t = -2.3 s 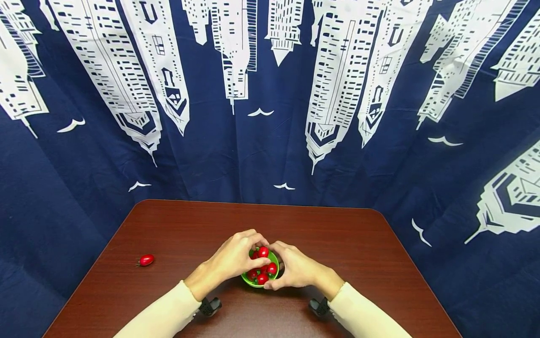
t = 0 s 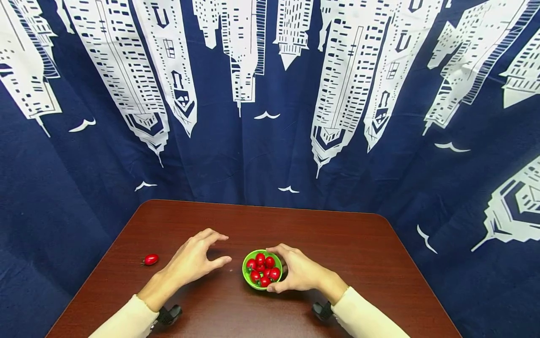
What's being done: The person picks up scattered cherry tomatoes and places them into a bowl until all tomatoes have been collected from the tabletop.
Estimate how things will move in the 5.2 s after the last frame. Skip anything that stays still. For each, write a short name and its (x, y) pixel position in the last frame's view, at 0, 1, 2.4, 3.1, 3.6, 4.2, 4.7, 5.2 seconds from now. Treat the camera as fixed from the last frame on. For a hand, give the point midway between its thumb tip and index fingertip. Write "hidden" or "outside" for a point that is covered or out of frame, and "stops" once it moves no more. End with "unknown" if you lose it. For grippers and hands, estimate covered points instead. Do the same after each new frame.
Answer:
red cherry tomato: (151, 259) hidden (153, 258) (155, 258) (161, 257) (176, 254) (194, 251) (212, 254)
left hand: (235, 249) (194, 248) (162, 260) (164, 260) (169, 260) (185, 257) (202, 255) (221, 256)

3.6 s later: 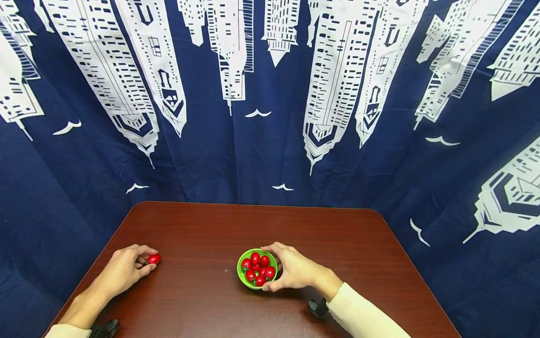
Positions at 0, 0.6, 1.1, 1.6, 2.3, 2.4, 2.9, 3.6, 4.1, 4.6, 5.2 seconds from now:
red cherry tomato: (154, 259) (169, 256) (186, 253) (206, 255) (233, 259) (236, 260) (245, 263) (249, 265) (253, 271) stops
left hand: (162, 262) (178, 259) (195, 256) (214, 257) (241, 262) (243, 262) (252, 266) (257, 267) (256, 267) (256, 269) (248, 268)

